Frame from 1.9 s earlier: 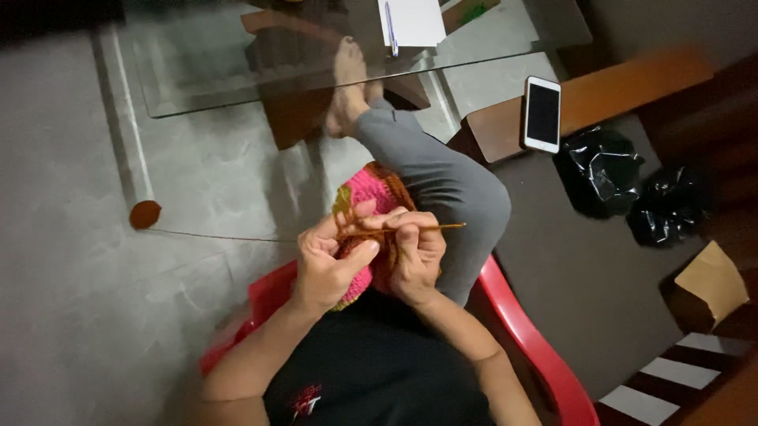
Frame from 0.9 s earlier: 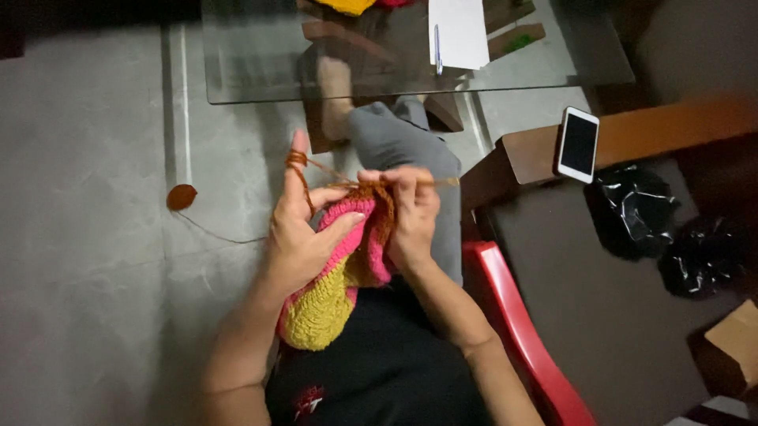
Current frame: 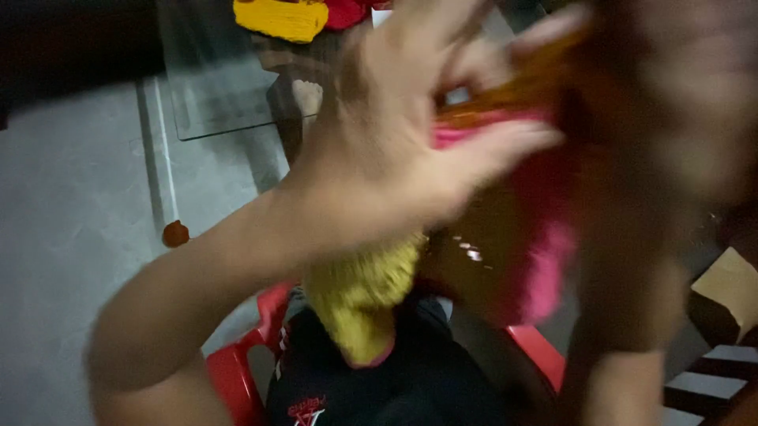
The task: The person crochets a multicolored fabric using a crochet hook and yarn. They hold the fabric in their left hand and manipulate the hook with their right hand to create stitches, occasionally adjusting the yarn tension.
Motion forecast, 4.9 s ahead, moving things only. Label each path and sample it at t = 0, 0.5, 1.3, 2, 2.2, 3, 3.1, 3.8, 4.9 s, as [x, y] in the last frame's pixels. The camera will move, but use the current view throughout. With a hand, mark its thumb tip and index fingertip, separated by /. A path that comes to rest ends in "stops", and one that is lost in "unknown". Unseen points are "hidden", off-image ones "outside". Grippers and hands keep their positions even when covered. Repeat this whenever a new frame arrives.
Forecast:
pink, yellow and brown crocheted fabric: [456, 237] [380, 278] [378, 313] [376, 317] [372, 316] [365, 321] [366, 321] [373, 312] [378, 285]
gold crochet hook: [400, 188] [420, 183] [383, 235] [395, 245] [401, 251] [423, 256] [429, 251] [406, 218] [350, 214]
left hand: [551, 137]/[495, 80] [396, 211]/[357, 147] [363, 241]/[350, 218] [370, 255]/[338, 195] [365, 261]/[335, 194] [363, 263]/[352, 206] [362, 260]/[354, 208] [369, 236]/[360, 251] [305, 233]/[313, 230]
right hand: [569, 55]/[562, 42] [427, 173]/[415, 177] [380, 245]/[379, 241] [402, 254]/[392, 245] [399, 260]/[389, 253] [432, 262]/[416, 256] [441, 251]/[428, 250] [393, 230]/[391, 213] [493, 274]/[488, 267]

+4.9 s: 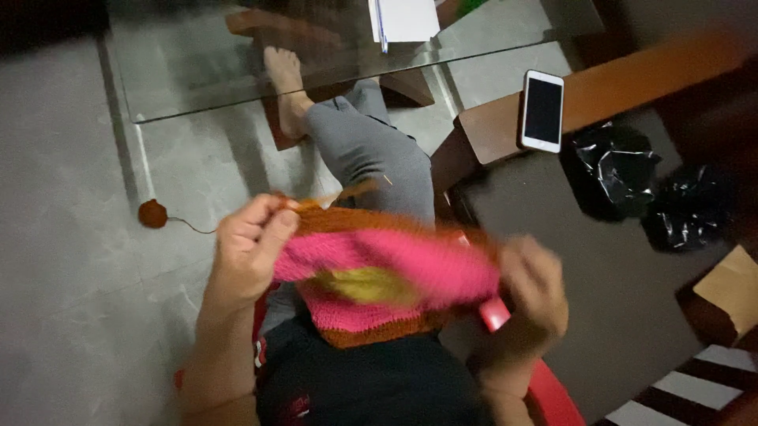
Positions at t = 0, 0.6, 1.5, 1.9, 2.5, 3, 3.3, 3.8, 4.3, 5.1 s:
pink, yellow and brown crocheted fabric: [373, 275] [377, 279] [369, 283] [368, 293] [364, 288] [362, 291] [363, 293] [364, 285] [364, 286] [354, 279]
gold crochet hook: [341, 194] [396, 217] [415, 216] [395, 250] [415, 261] [432, 262] [425, 250] [424, 221] stops
left hand: [290, 215]/[300, 212] [345, 230]/[347, 242] [369, 246]/[352, 187] [366, 244]/[345, 182] [368, 251]/[361, 206] [352, 254]/[354, 232] [369, 260]/[371, 229] [348, 225]/[343, 234] [322, 231]/[342, 206] [272, 223]/[273, 206]
right hand: [501, 262]/[495, 255] [403, 225]/[432, 148] [423, 208]/[407, 213] [395, 245]/[380, 234] [409, 273]/[394, 252] [440, 268]/[423, 256] [438, 255]/[417, 248] [438, 210]/[421, 216] stops

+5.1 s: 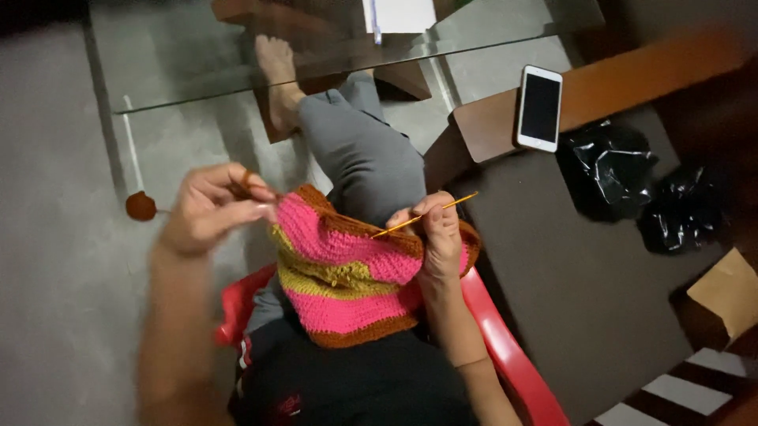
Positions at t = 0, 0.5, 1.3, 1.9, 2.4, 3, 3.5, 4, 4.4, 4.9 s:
pink, yellow and brown crocheted fabric: [353, 270] [344, 272] [353, 285] [355, 286] [359, 289] [353, 301] [350, 295] [348, 296] [349, 296] [354, 303]
gold crochet hook: [424, 215] [417, 217] [415, 217] [414, 217] [411, 218] [396, 244] [398, 236] [413, 233] [411, 248] [387, 280]
left hand: [270, 212]/[271, 194] [156, 157]/[155, 132] [337, 235]/[316, 154] [330, 205]/[335, 175] [358, 274]/[335, 170] [371, 277]/[353, 194] [356, 266]/[349, 193] [344, 257]/[350, 212] [338, 254]/[355, 215] [364, 265]/[354, 202]
right hand: [438, 204]/[422, 209] [427, 212]/[412, 214] [427, 206]/[412, 212] [423, 206]/[409, 212] [422, 207]/[406, 212] [389, 253]/[381, 243] [409, 241]/[388, 236] [431, 229]/[411, 231] [419, 250]/[403, 248] [368, 284]/[376, 278]

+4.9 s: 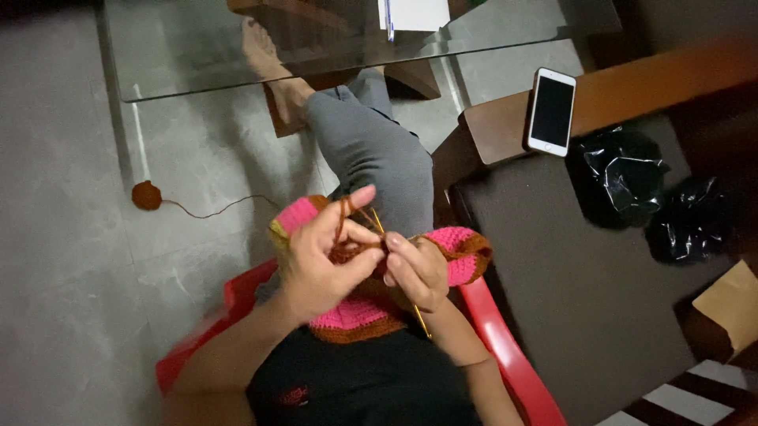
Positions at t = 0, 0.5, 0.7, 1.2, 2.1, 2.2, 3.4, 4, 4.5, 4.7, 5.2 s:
gold crochet hook: [400, 272] [440, 268] [428, 252] [427, 225] [415, 259] [408, 258] [433, 231] [426, 240] [435, 227] [432, 230] [419, 258]
left hand: [379, 257]/[372, 193] [360, 245]/[361, 230] [373, 259]/[373, 235] [367, 235]/[370, 207] [385, 250]/[361, 176] [386, 256]/[367, 185] [380, 256]/[380, 201] [391, 249]/[391, 197] [348, 232]/[347, 252] [400, 278]/[365, 165] [397, 269]/[380, 188]
right hand: [382, 275]/[390, 270] [447, 278]/[425, 264] [433, 257]/[414, 248] [440, 217]/[422, 221] [401, 281]/[398, 248] [391, 261]/[396, 250] [447, 229]/[426, 231] [431, 239]/[417, 235] [451, 217]/[433, 221] [446, 226]/[429, 225] [415, 273]/[409, 255]

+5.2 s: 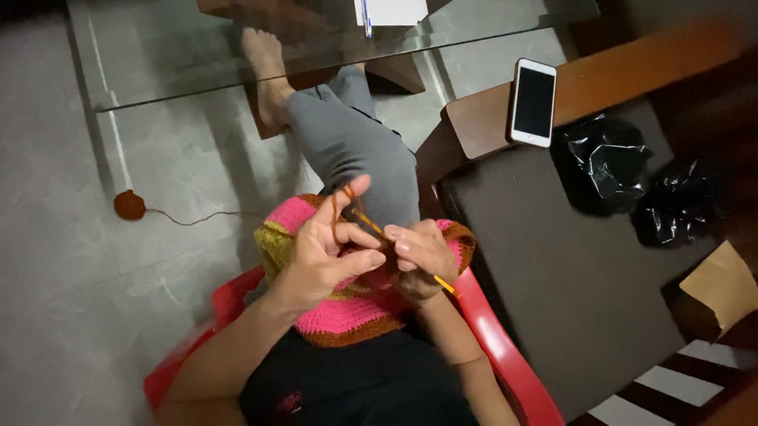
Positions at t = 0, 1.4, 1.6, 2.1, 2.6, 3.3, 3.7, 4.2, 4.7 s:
gold crochet hook: [405, 252] [410, 253] [420, 240] [428, 234] [396, 282] [429, 263] [415, 229] [416, 222] [432, 258]
left hand: [384, 264]/[363, 184] [366, 261]/[360, 196] [376, 271]/[367, 195] [354, 257]/[359, 203] [361, 254]/[357, 197] [359, 249]/[352, 190] [370, 260]/[356, 182] [369, 260]/[363, 192] [360, 247]/[357, 195]
right hand: [401, 267]/[395, 249] [403, 262]/[399, 245] [435, 250]/[416, 236] [444, 229]/[421, 230] [373, 274]/[376, 268] [442, 272]/[419, 258] [427, 229]/[408, 227] [435, 206]/[416, 212] [433, 262]/[416, 255]

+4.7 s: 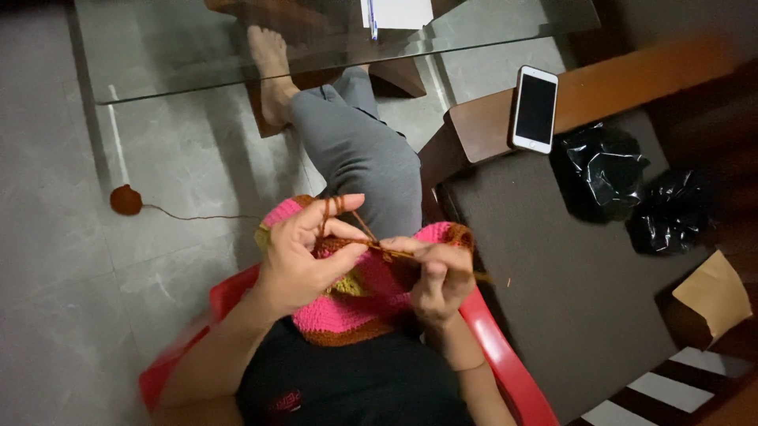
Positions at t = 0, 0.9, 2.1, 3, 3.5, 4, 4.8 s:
gold crochet hook: [436, 263] [436, 269] [415, 249] [440, 245] [396, 260] [426, 280] [439, 241]
left hand: [365, 250]/[363, 198] [364, 253]/[365, 215] [374, 241]/[334, 166] [363, 245]/[357, 195] [376, 248]/[367, 194] [372, 260]/[368, 193] [370, 267]/[374, 222]
right hand: [437, 267]/[420, 259] [445, 282]/[420, 263] [417, 257]/[403, 239] [457, 248]/[434, 242] [373, 262]/[382, 256] [416, 288]/[398, 263] [458, 242]/[438, 241]

